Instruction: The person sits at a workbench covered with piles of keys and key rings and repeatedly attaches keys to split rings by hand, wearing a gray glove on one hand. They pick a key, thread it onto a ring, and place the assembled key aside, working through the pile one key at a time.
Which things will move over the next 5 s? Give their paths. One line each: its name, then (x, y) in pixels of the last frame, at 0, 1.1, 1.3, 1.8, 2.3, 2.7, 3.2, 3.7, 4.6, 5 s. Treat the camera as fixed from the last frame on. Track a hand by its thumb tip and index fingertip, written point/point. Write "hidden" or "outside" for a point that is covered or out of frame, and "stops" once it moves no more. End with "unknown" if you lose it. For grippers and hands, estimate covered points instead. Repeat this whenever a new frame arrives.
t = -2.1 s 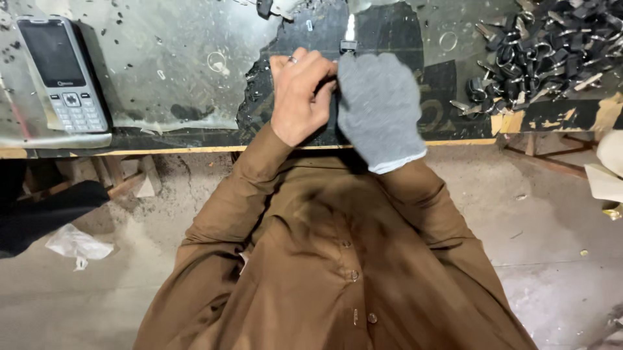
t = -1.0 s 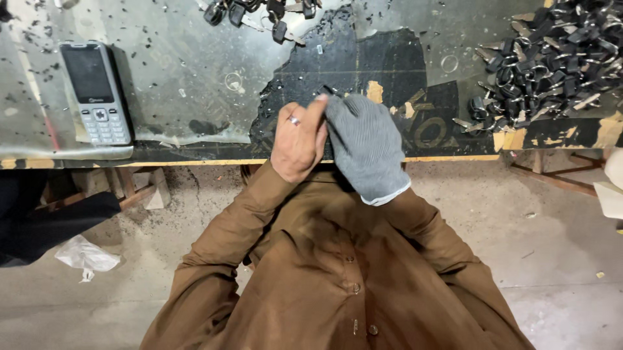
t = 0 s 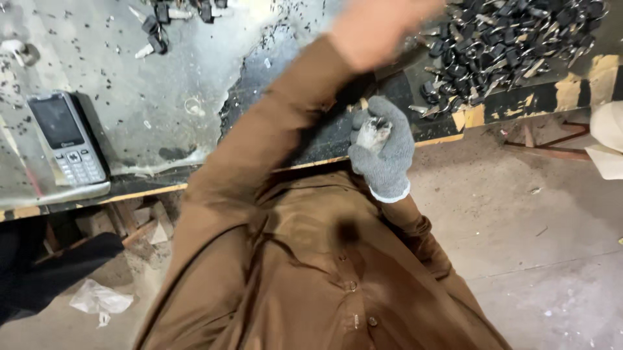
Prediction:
small blade tool with tape-wrapped handle: (373, 134) (358, 113) (356, 140) (363, 136) (383, 139) (377, 169) (365, 125) (348, 123) (316, 121) (300, 114)
pair of black-headed keys on a ring: hidden (351, 98) (351, 111) (337, 106) (370, 135) (358, 168) (341, 91) (316, 85) (292, 75) (283, 106)
right hand: (352, 148)/(377, 103) (353, 122)/(369, 87) (351, 146)/(358, 124) (344, 150)/(379, 108) (365, 145)/(389, 116) (354, 183)/(377, 133) (359, 129)/(373, 107) (320, 114)/(321, 96) (310, 125)/(309, 102) (305, 116)/(297, 93)

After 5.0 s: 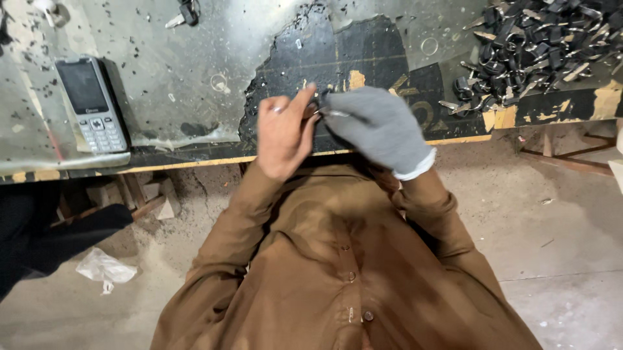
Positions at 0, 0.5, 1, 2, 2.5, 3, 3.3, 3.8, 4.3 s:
small blade tool with tape-wrapped handle: (336, 114) (372, 127) (352, 106) (352, 93) (347, 94) (343, 95) (335, 124) (325, 112) hidden
pair of black-headed keys on a ring: (319, 105) (343, 142) (332, 78) (331, 70) (333, 69) (332, 79) (311, 77) (317, 96) (337, 82)
left hand: (311, 116)/(311, 83) (344, 150)/(341, 134) (323, 96)/(326, 88) (325, 88)/(326, 79) (313, 94)/(327, 72) (315, 100)/(318, 80) (301, 92)/(295, 67) (307, 111)/(294, 80) (318, 93)/(327, 73)
right hand: (340, 116)/(335, 93) (351, 133)/(367, 88) (347, 112)/(352, 88) (343, 96)/(346, 73) (337, 101)/(336, 77) (334, 107)/(336, 91) (331, 128)/(332, 111) (333, 116)/(326, 91) (372, 92)/(415, 57)

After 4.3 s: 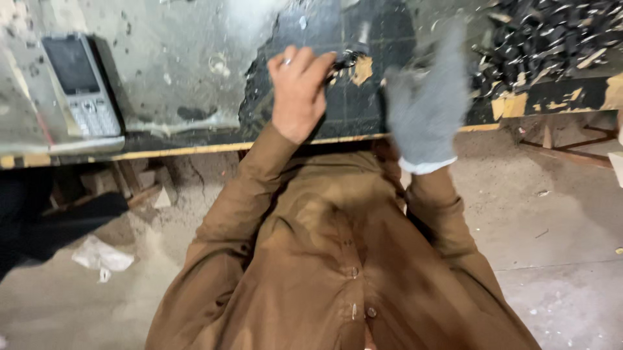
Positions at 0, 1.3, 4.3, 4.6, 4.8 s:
small blade tool with tape-wrapped handle: hidden (362, 128) (516, 98) (515, 100) (409, 130)
pair of black-headed keys on a ring: (345, 64) (341, 93) hidden hidden hidden
large heap of black-headed keys on rings: (553, 41) (553, 41) (519, 41) (505, 26) (505, 19)
left hand: (323, 76)/(334, 54) (327, 109)/(324, 86) (540, 29)/outside outside (413, 31)/outside
right hand: (383, 74)/(431, 36) (348, 142)/(354, 107) (495, 96)/(554, 55) (481, 100)/(514, 75) (404, 129)/(410, 101)

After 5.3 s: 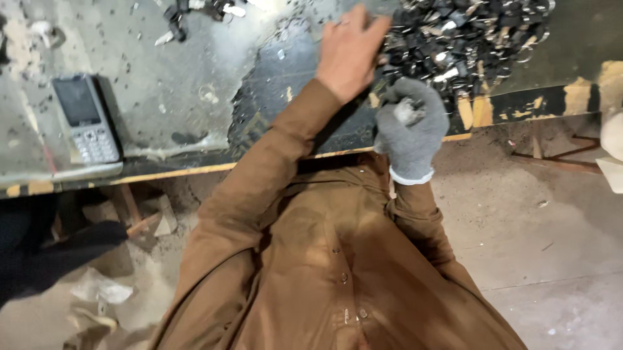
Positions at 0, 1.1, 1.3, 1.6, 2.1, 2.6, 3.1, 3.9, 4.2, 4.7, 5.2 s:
small blade tool with tape-wrapped handle: (406, 113) (331, 114) (329, 108) (325, 100) (311, 105) (311, 116) (320, 109) (318, 116) stops
pair of black-headed keys on a ring: hidden (315, 87) (314, 82) (315, 82) (309, 76) (294, 80) (293, 114) (305, 78) (305, 81) (301, 78) (288, 70)
left hand: (374, 53)/(386, 20) (305, 105)/(305, 96) (299, 109)/(306, 99) (302, 98)/(302, 90) (291, 100)/(281, 66) (276, 111)/(275, 88) (288, 130)/(283, 105) (300, 95)/(295, 82) (292, 106)/(296, 98) (292, 98)/(296, 89) (283, 90)/(277, 67)
right hand: (384, 107)/(395, 83) (324, 119)/(326, 99) (317, 111)/(313, 93) (317, 102)/(319, 82) (313, 113)/(308, 88) (305, 120)/(310, 109) (306, 131)/(309, 82) (321, 118)/(320, 96) (307, 110)/(303, 90) (305, 105)/(302, 90) (309, 120)/(307, 94)

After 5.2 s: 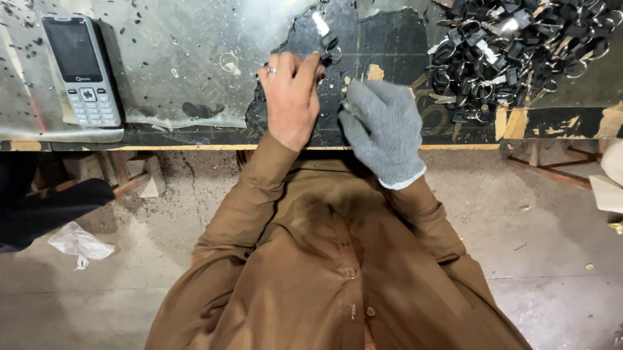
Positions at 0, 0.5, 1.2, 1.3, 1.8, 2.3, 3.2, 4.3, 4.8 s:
small blade tool with tape-wrapped handle: (352, 109) (364, 115) (427, 128) (412, 130) (394, 126) (381, 143) (365, 99) (386, 130) (374, 114)
pair of black-headed keys on a ring: (327, 52) (342, 108) hidden hidden hidden hidden hidden hidden hidden
pair of black-headed keys on a ring: hidden hidden hidden (386, 113) (346, 128) (356, 144) (356, 71) (346, 131) (345, 64)
left hand: (316, 73)/(317, 48) (322, 116)/(327, 78) (392, 70)/(394, 62) (382, 111)/(381, 99) (328, 133)/(336, 106) (336, 150)/(349, 136) (333, 93)/(341, 83) (359, 139)/(356, 119) (340, 80)/(339, 68)
right hand: (345, 114)/(349, 86) (376, 113)/(371, 91) (392, 133)/(437, 101) (380, 131)/(412, 107) (360, 143)/(380, 107) (352, 155)/(367, 119) (359, 106)/(371, 78) (357, 134)/(387, 95) (367, 107)/(374, 81)

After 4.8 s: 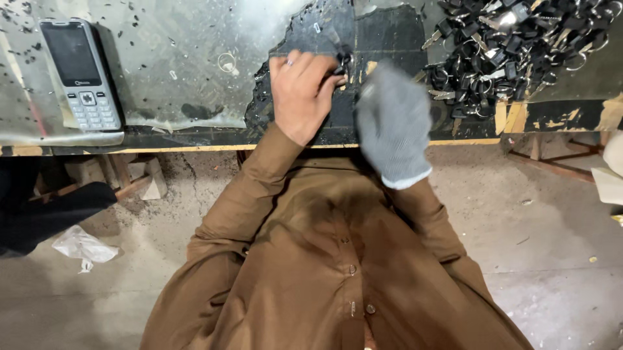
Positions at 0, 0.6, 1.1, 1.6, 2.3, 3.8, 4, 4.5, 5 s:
small blade tool with tape-wrapped handle: (373, 109) (356, 89) (354, 86) hidden hidden (425, 123) (402, 128) (368, 106) (373, 91)
pair of black-headed keys on a ring: (343, 60) (340, 68) (342, 59) (339, 57) (341, 64) outside outside outside hidden
pair of black-headed keys on a ring: hidden hidden hidden hidden hidden hidden (382, 123) (356, 68) (357, 64)
left hand: (338, 76)/(337, 64) (331, 82)/(333, 77) (332, 77)/(333, 68) (331, 81)/(334, 75) (323, 94)/(309, 58) (380, 21)/outside (358, 124)/(379, 108) (342, 87)/(345, 76) (338, 84)/(340, 76)
right hand: (366, 102)/(372, 77) (349, 90)/(354, 70) (346, 88)/(349, 68) (343, 83)/(345, 67) (339, 106)/(341, 83) (396, 134)/(425, 90) (374, 138)/(393, 106) (365, 110)/(371, 94) (360, 92)/(368, 71)

